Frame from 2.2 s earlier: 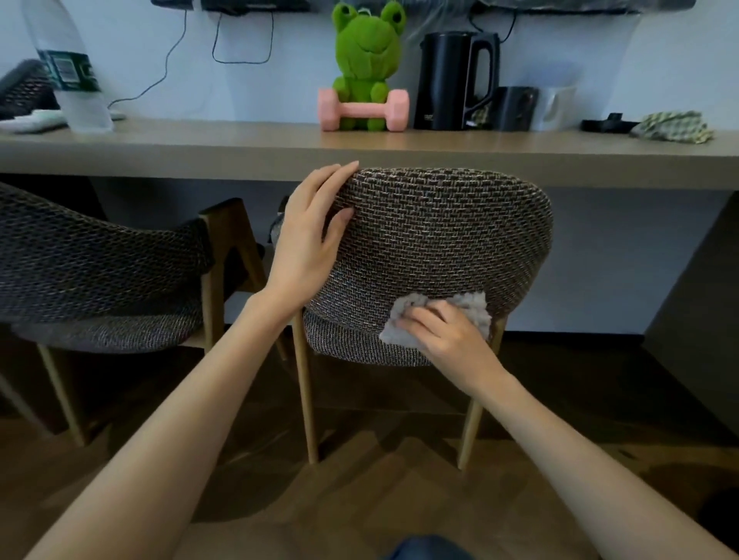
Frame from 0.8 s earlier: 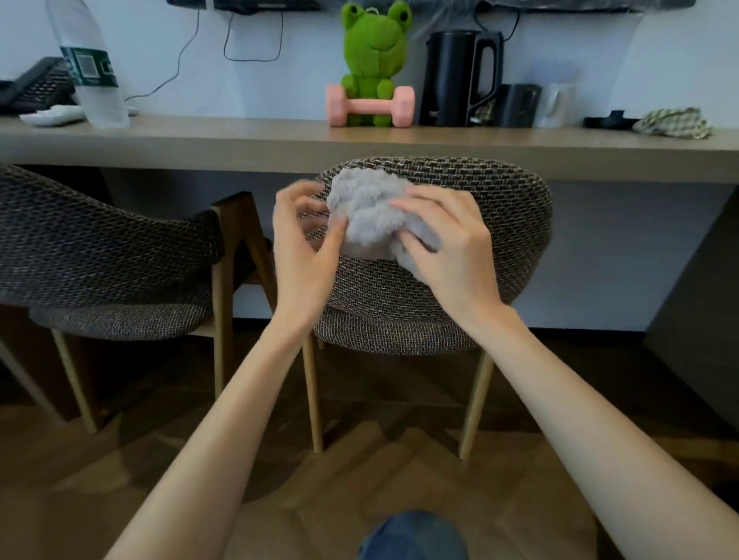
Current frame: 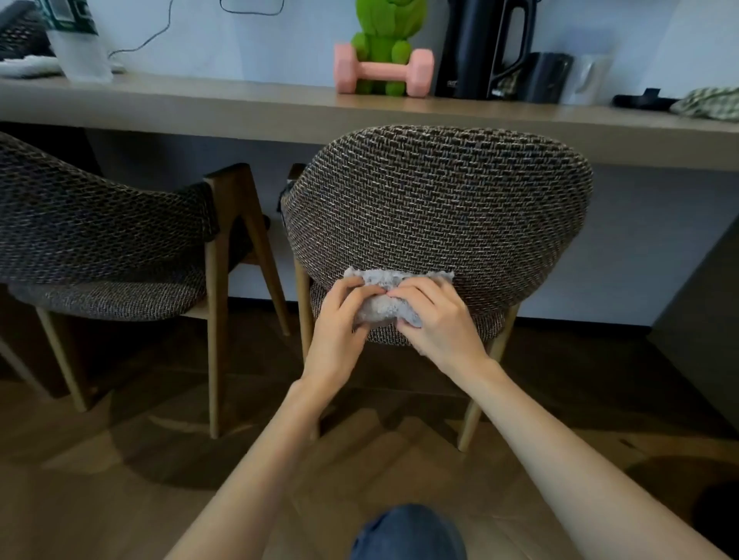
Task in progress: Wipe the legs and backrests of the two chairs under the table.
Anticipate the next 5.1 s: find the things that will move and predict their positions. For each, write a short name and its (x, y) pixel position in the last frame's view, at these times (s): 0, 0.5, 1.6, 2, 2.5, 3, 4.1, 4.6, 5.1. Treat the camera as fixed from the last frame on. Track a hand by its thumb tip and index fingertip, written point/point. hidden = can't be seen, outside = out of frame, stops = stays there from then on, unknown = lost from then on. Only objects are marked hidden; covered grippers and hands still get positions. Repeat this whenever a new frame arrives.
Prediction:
light gray rag: (393, 296) (376, 214) (319, 264) (297, 257) (304, 237) (299, 263) (487, 225) (531, 275) (528, 282)
left hand: (370, 318)/(376, 287) (346, 244)/(342, 208) (312, 286)/(308, 251) (286, 280)/(285, 247) (313, 236)/(277, 200) (299, 267)/(290, 250) (460, 252)/(445, 216) (505, 300)/(499, 254) (511, 320)/(515, 279)
right hand: (405, 318)/(396, 290) (380, 247)/(373, 213) (341, 282)/(326, 252) (315, 269)/(302, 247) (329, 267)/(324, 218) (319, 277)/(313, 249) (507, 256)/(519, 223) (548, 304)/(565, 282) (522, 305)/(546, 280)

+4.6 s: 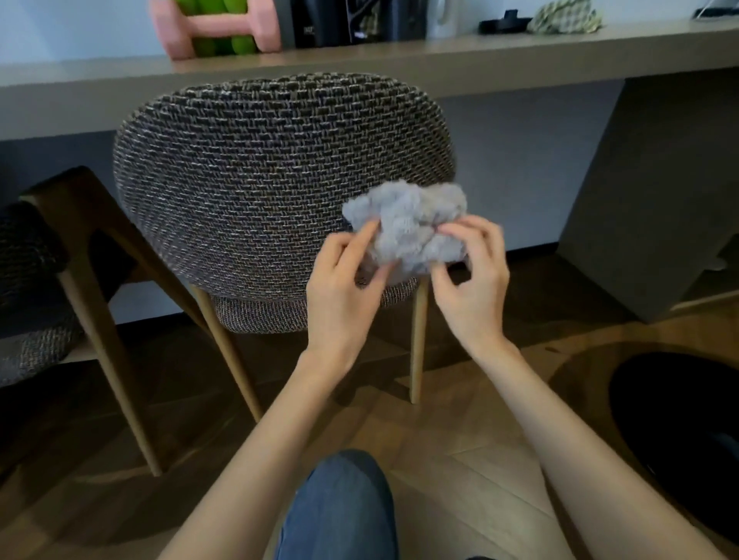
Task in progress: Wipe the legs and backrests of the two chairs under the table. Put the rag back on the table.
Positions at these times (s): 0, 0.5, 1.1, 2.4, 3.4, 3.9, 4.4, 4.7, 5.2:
light gray rag: (408, 229) (417, 235) (450, 207) (464, 183) (410, 290) (387, 285) (246, 123) hidden hidden
left hand: (388, 261)/(369, 215) (409, 277)/(403, 235) (451, 243)/(447, 196) (403, 255)/(434, 218) (311, 301)/(329, 256) (315, 307)/(326, 249) (123, 209)/(181, 183) unknown
right hand: (433, 254)/(443, 228) (418, 259)/(435, 228) (454, 222)/(459, 198) (469, 187)/(470, 169) (402, 295)/(416, 269) (386, 291)/(400, 254) (187, 136)/(314, 60) unknown

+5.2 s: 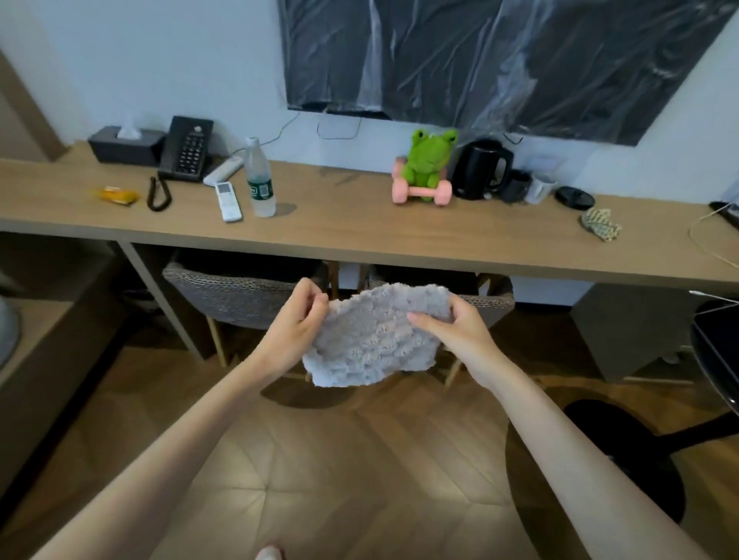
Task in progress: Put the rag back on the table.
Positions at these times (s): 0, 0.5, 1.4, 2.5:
light gray rag: (375, 335) (260, 292) (334, 211) (338, 219)
left hand: (330, 293)/(325, 309) (204, 256)/(208, 254) (293, 175)/(291, 177) (300, 234)/(303, 228)
right hand: (405, 315)/(413, 302) (312, 251)/(311, 249) (378, 190)/(378, 190) (380, 231)/(377, 229)

